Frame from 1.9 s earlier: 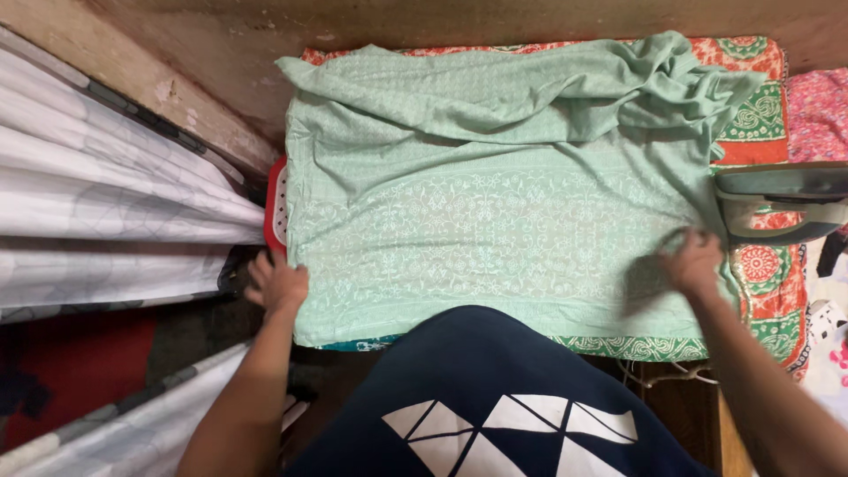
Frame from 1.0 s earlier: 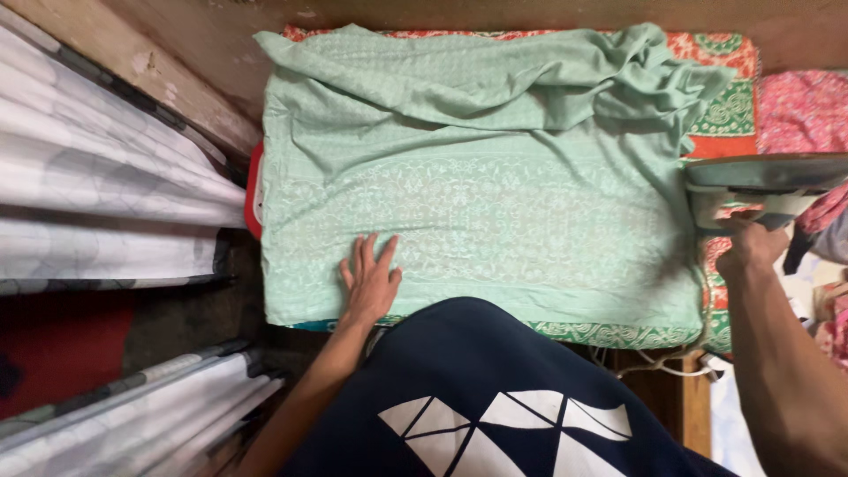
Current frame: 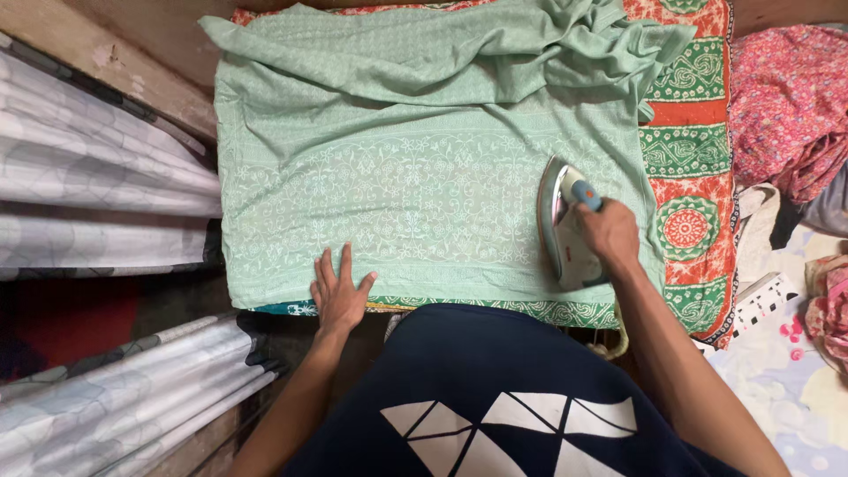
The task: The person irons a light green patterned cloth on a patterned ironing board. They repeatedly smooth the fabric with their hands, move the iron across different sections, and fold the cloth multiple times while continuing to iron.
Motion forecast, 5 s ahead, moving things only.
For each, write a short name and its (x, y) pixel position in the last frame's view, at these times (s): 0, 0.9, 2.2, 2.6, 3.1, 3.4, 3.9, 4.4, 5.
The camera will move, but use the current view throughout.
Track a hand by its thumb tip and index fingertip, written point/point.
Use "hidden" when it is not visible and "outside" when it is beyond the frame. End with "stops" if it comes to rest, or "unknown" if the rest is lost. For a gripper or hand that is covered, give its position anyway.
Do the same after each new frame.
blue and white clothes iron: (574, 228) (577, 223) (577, 223) (577, 223) (577, 223) (567, 224) (631, 229) (621, 269) (674, 234)
left hand: (376, 274)/(346, 243) (374, 279)/(343, 244) (372, 284)/(335, 249) (369, 281)/(333, 246) (370, 283)/(334, 248) (368, 280)/(328, 249) (370, 277)/(322, 241) (364, 266)/(321, 239) (359, 276)/(331, 241)
right hand: (578, 205)/(594, 211) (640, 161)/(646, 162) (660, 115)/(672, 112) (659, 187)/(659, 188) (662, 246)/(668, 246) (577, 209)/(602, 203) (647, 210)/(677, 213) (627, 251)/(656, 243) (683, 218)/(699, 218)

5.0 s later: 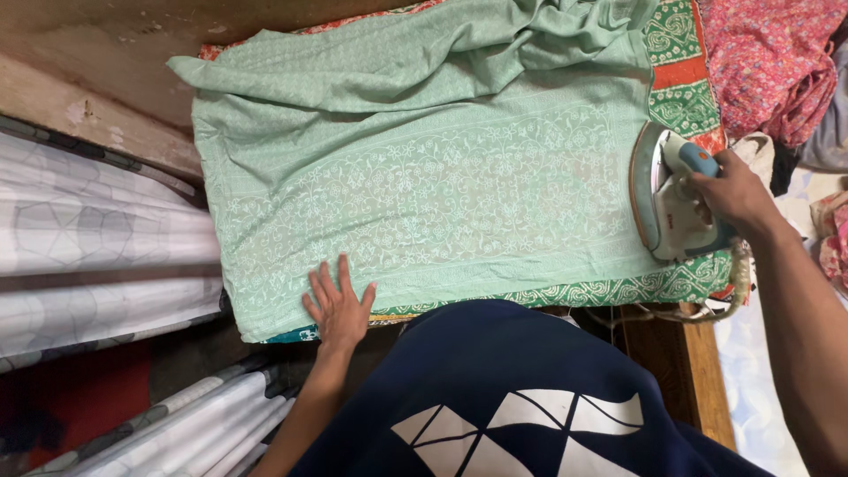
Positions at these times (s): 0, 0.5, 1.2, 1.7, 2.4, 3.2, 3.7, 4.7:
blue and white clothes iron: (680, 195) (620, 237) (620, 226) (620, 195) (605, 232) (670, 152) (602, 275) (564, 249)
left hand: (374, 286)/(340, 255) (435, 304)/(440, 269) (363, 324)/(368, 314) (364, 313)/(358, 299) (364, 310)/(365, 305) (339, 287)/(286, 259) (303, 291)/(254, 267) (358, 354)/(372, 306)
right hand: (687, 178)/(703, 175) (616, 229)/(636, 211) (614, 218)/(620, 203) (624, 164)/(638, 175) (610, 258)/(596, 225) (671, 124)/(689, 135) (590, 275)/(605, 254) (557, 265)/(563, 240)

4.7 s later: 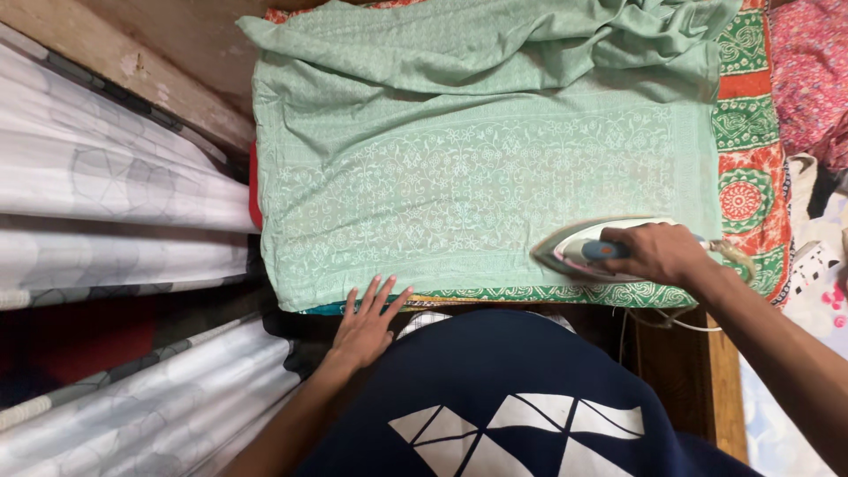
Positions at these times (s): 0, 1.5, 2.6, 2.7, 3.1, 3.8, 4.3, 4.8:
blue and white clothes iron: (606, 253) (600, 247) (596, 249) (624, 241) (661, 239) (525, 257) (710, 214) (731, 183)
left hand: (389, 336)/(408, 290) (355, 267)/(311, 251) (378, 283)/(346, 234) (377, 283)/(346, 234) (374, 285)/(343, 231) (365, 278)/(342, 232) (366, 273)/(347, 230) (408, 264)/(390, 232)
right hand: (604, 266)/(608, 243) (594, 255)/(605, 236) (586, 235)/(603, 224) (622, 223)/(651, 212) (661, 220)/(679, 216) (514, 242)/(539, 239) (725, 179)/(752, 200) (752, 142)/(756, 165)

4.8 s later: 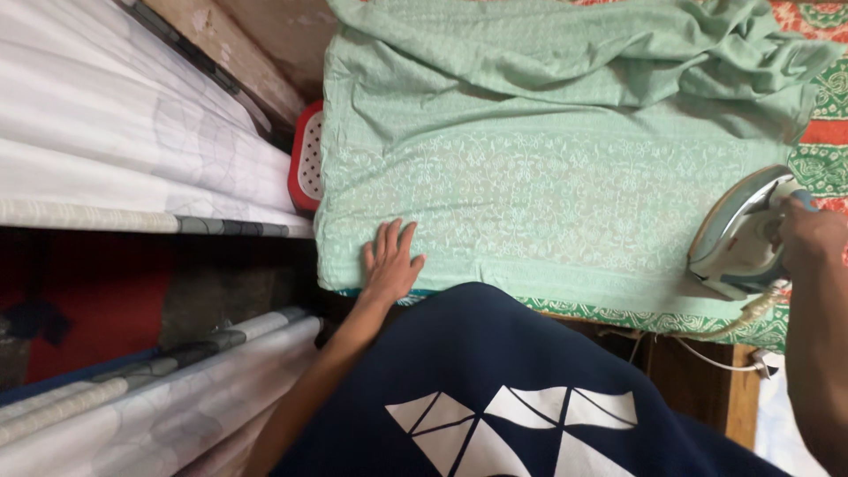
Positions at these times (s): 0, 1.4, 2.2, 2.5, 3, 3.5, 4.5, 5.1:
blue and white clothes iron: (749, 236) (557, 243) (513, 261) (577, 249) (579, 235) (502, 241) (487, 237) (469, 201)
left hand: (421, 258)/(409, 223) (330, 255)/(320, 256) (422, 245)/(429, 198) (374, 245)/(361, 164) (412, 214)/(424, 179) (366, 165)/(360, 132) (379, 222)/(389, 194) (364, 242)/(343, 211)
right hand: (777, 200)/(777, 223) (549, 226)/(571, 223) (506, 264)/(524, 248) (576, 230)/(599, 228) (583, 213)/(593, 216) (497, 239)/(509, 223) (471, 224)/(487, 217) (455, 174)/(480, 180)

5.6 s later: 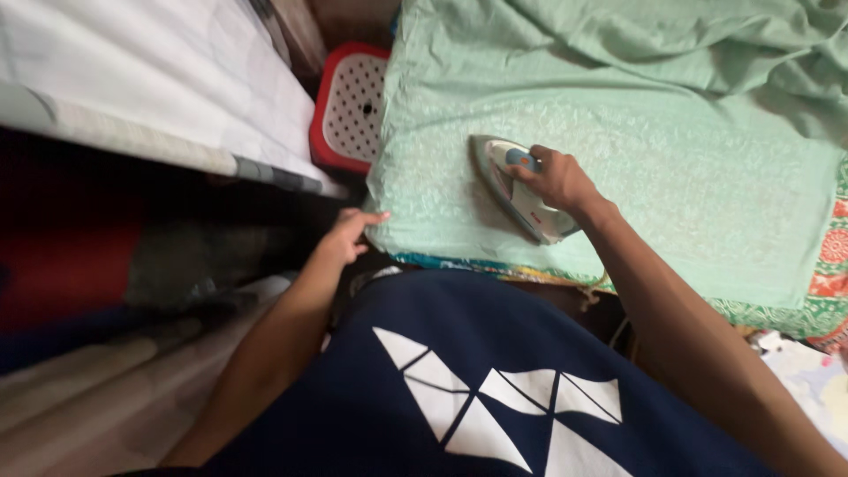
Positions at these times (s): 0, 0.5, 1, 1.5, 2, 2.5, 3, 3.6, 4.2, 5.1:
blue and white clothes iron: (525, 187) (516, 210) (556, 190) (504, 182) (468, 122) (454, 148) (445, 200) (447, 193) (531, 210) (534, 246)
light green patterned cloth: (607, 126) (588, 113) (593, 106) (594, 106) (586, 93) (554, 97) (558, 106) (552, 101) (569, 106) (603, 135)
left hand: (387, 216)/(367, 212) (407, 172)/(404, 147) (404, 111)/(401, 99) (381, 99)/(385, 95) (385, 159)/(377, 173) (364, 208)/(363, 207) (350, 207)/(349, 207) (373, 227)/(365, 219) (371, 229)/(346, 217) (361, 243)/(355, 218)
right hand: (510, 174)/(525, 166) (506, 201)/(525, 188) (555, 170)/(564, 171) (495, 172)/(511, 158) (452, 92)/(472, 90) (440, 135)/(447, 121) (437, 204)/(438, 179) (439, 192)/(437, 173) (522, 209)/(531, 191) (536, 238)/(538, 225)

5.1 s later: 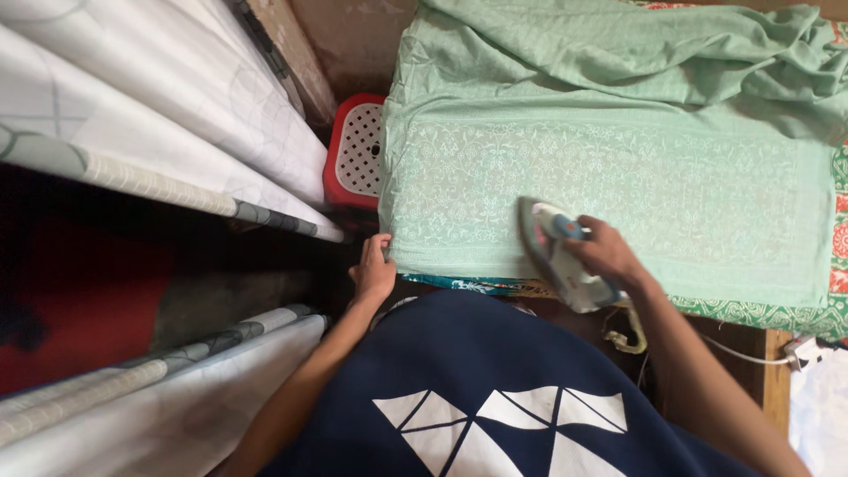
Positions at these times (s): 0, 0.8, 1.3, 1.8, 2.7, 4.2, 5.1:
blue and white clothes iron: (566, 254) (591, 244) (776, 263) (834, 256) outside outside outside
light green patterned cloth: (610, 148) (610, 148) (610, 148) (610, 148) (616, 143) (615, 137) (588, 137)
left hand: (392, 262)/(387, 237) (405, 242)/(397, 222) (543, 223)/(547, 202) (565, 243)/(571, 221) (551, 240)/(554, 239) (575, 265)/(574, 226) (620, 232)/(607, 234)
right hand: (569, 245)/(567, 235) (585, 236)/(592, 222) (767, 253)/(770, 259) (829, 247)/(835, 262) outside (817, 255)/outside (708, 242)/(705, 238)

